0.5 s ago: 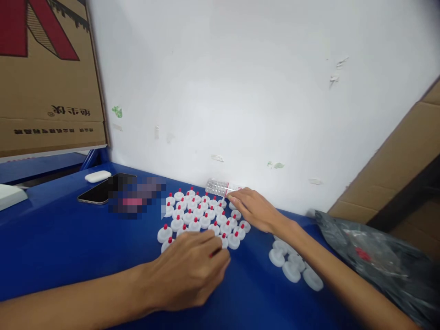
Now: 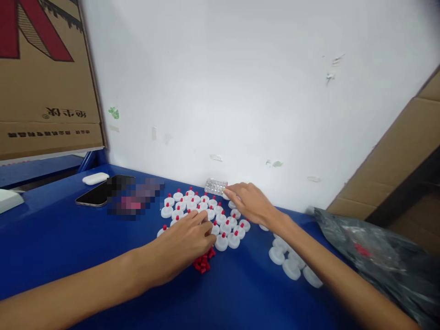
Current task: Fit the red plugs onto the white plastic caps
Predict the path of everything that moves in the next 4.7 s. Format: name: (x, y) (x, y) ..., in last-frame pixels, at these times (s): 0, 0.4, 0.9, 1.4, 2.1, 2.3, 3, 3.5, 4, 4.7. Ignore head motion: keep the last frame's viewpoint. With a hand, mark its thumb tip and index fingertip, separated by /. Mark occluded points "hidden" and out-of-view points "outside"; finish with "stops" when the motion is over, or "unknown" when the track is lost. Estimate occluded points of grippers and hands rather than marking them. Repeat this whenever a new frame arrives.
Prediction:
white plastic cap: hidden (256, 223) (254, 252) (250, 264) (247, 277) (246, 278) (256, 257) (251, 250) (251, 240) (252, 240)
small red plug: hidden hidden hidden hidden (235, 271) (236, 271) (251, 259) (254, 242) (254, 233) (255, 233)
left hand: (196, 242)/(205, 245) (193, 248)/(201, 251) (201, 245)/(205, 247) (224, 254)/(227, 259) (221, 266)/(231, 276) (224, 269)/(232, 278) (217, 243)/(214, 250) (213, 243)/(214, 247) (212, 250)/(211, 254) (207, 251)/(211, 259)
right hand: (226, 191)/(228, 198) (253, 229)/(252, 212) (254, 259)/(242, 243) (250, 275)/(244, 243) (249, 286)/(240, 261) (249, 287)/(238, 260) (257, 261)/(249, 258) (260, 254)/(253, 251) (256, 253)/(249, 256) (268, 235)/(263, 221)

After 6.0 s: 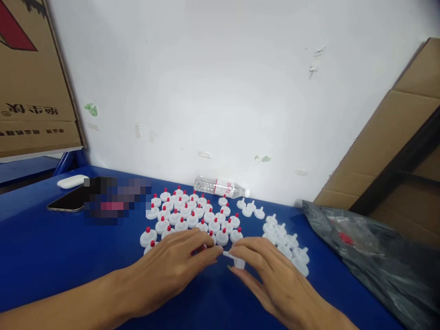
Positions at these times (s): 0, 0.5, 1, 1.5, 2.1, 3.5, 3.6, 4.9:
white plastic cap: (238, 260) (233, 273) (233, 290) (254, 245) (246, 230) stops
white plastic cap: hidden hidden hidden hidden hidden hidden (265, 222) (231, 276)
small red plug: hidden hidden hidden (239, 238) (248, 223) stops
left hand: (207, 256)/(224, 253) (216, 269)/(225, 264) (205, 280)/(217, 290) (207, 262)/(222, 252) (197, 259)/(212, 243) (192, 246)/(203, 255) (196, 245)/(204, 252) (220, 280)/(221, 271)
right hand: (241, 268)/(231, 253) (236, 290)/(233, 286) (239, 309)/(229, 305) (254, 256)/(237, 245) (251, 241)/(238, 227) (264, 227)/(262, 225) (261, 226)/(262, 219) (240, 292)/(232, 285)

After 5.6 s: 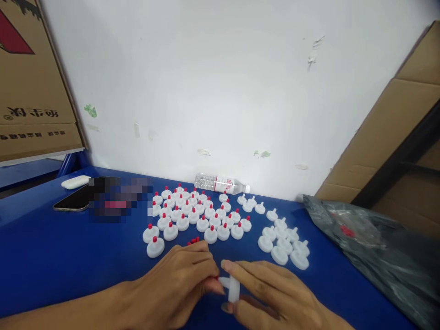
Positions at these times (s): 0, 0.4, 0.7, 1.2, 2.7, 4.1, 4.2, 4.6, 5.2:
white plastic cap: (233, 289) (238, 267) (262, 214) (250, 219) stops
white plastic cap: hidden hidden hidden hidden (245, 248) (233, 277) (232, 278) (226, 278) (249, 242)
small red plug: (217, 278) (224, 258) (259, 203) hidden (251, 212) stops
left hand: (217, 279)/(218, 289) (213, 255)/(211, 260) (197, 234)/(194, 240) (198, 241)/(193, 246) (206, 247)/(217, 245) (199, 278)/(213, 293) (196, 282)/(211, 296) (203, 280)/(207, 299) (201, 232)/(200, 241)
right hand: (246, 292)/(231, 304) (245, 272)/(230, 271) (261, 223)/(255, 209) (256, 228)/(245, 213) (246, 255)/(234, 240) (244, 286)/(213, 273) (247, 284)/(212, 274) (236, 289)/(209, 274) (251, 248)/(241, 239)

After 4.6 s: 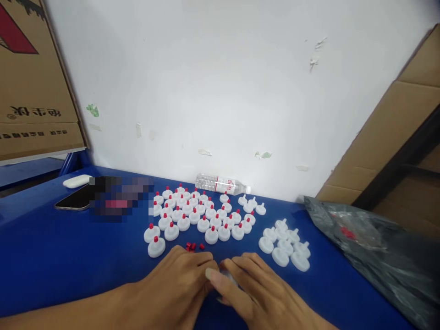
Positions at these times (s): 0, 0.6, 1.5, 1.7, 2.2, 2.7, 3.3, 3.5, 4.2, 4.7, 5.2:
white plastic cap: (250, 219) (250, 219) (250, 219) (250, 219) (245, 217) (243, 215) (240, 212) stops
white plastic cap: (228, 278) (250, 243) (257, 219) (258, 219) (254, 226) (251, 224) (245, 221) stops
white plastic cap: (261, 209) (261, 209) (261, 209) (261, 209) (261, 209) (261, 209) (261, 209) (261, 209) (267, 209) (240, 252) (238, 260)
small red plug: (252, 213) (252, 213) (252, 213) (252, 213) (248, 211) (245, 209) (242, 205) stops
small red plug: hidden (246, 229) (259, 210) (261, 212) (258, 216) (254, 221) (248, 215) stops
left hand: (204, 280)/(208, 299) (203, 232)/(201, 240) (206, 249)/(205, 257) (207, 251)/(206, 259) (209, 257)/(207, 263) (207, 262)/(203, 274) (209, 260)/(215, 266) (213, 263)/(218, 267) (211, 253)/(222, 253) (207, 247)/(224, 245) (210, 263)/(230, 258)
right hand: (237, 290)/(211, 273) (252, 248)/(242, 239) (260, 225)/(250, 216) (262, 221)/(253, 221) (259, 225)/(249, 222) (260, 223)/(255, 231) (269, 215)/(259, 208) (271, 213)/(264, 204) (268, 214)/(263, 207) (250, 261)/(231, 249) (249, 271)/(239, 273)

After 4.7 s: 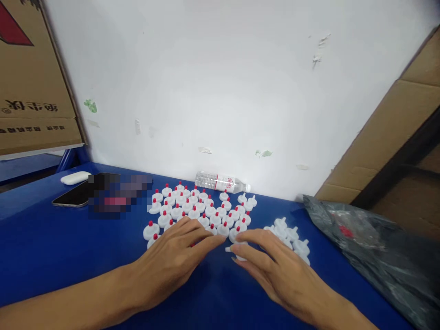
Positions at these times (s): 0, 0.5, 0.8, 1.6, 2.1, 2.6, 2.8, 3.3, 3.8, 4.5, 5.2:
white plastic cap: (240, 250) (238, 259) (238, 269) (233, 267) (224, 255) (224, 259) (225, 259) (224, 244) stops
white plastic cap: hidden (270, 233) (270, 233) (270, 233) (270, 233) (270, 233) (270, 233) (269, 233) (268, 233) (255, 237) (233, 267)
small red plug: hidden hidden (221, 271) (224, 265) (228, 243) (228, 251) (228, 251) (226, 237) stops
left hand: (207, 245)/(224, 243) (210, 261)/(230, 257) (214, 268)/(227, 269) (214, 260)/(228, 264) (190, 229)/(201, 235) (193, 242)/(190, 245) (190, 241)/(189, 245) (195, 241)/(190, 246) (196, 241)/(194, 242) (201, 238)/(204, 243) (219, 266)/(231, 261)
right hand: (249, 259)/(231, 247) (249, 269)/(239, 271) (248, 277)/(245, 295) (243, 276)/(239, 297) (235, 270)/(220, 252) (232, 277)/(224, 265) (231, 285)/(227, 276) (248, 245)/(244, 247) (259, 233)/(263, 234) (256, 241)/(246, 230) (245, 286)/(229, 275)

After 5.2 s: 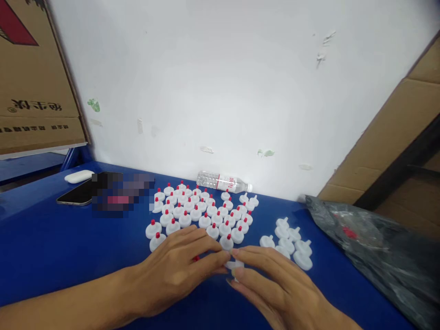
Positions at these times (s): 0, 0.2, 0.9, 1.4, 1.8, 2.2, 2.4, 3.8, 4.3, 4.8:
white plastic cap: (236, 267) (240, 268) (241, 270) (237, 287) (236, 283) (263, 227) (267, 215) (256, 217) stops
white plastic cap: (283, 224) (283, 224) (283, 224) (283, 224) (283, 224) hidden hidden hidden (250, 237) (236, 268)
small red plug: hidden hidden (224, 265) (222, 278) (225, 281) (258, 213) (265, 207) (259, 211) stops
left hand: (222, 265)/(233, 260) (220, 260)/(231, 256) (223, 270)/(231, 260) (213, 276)/(218, 293) (224, 281)/(219, 291) (208, 239)/(203, 248) (196, 234)/(194, 239) (195, 233)/(193, 237) (207, 242)/(221, 241) (217, 269)/(228, 267)
right hand: (248, 285)/(232, 275) (247, 280)/(237, 269) (250, 290)/(236, 282) (238, 302)/(228, 302) (239, 291)/(230, 300) (264, 234)/(254, 222) (269, 218)/(260, 213) (273, 214)/(272, 210) (254, 250)/(248, 231) (247, 269)/(229, 259)

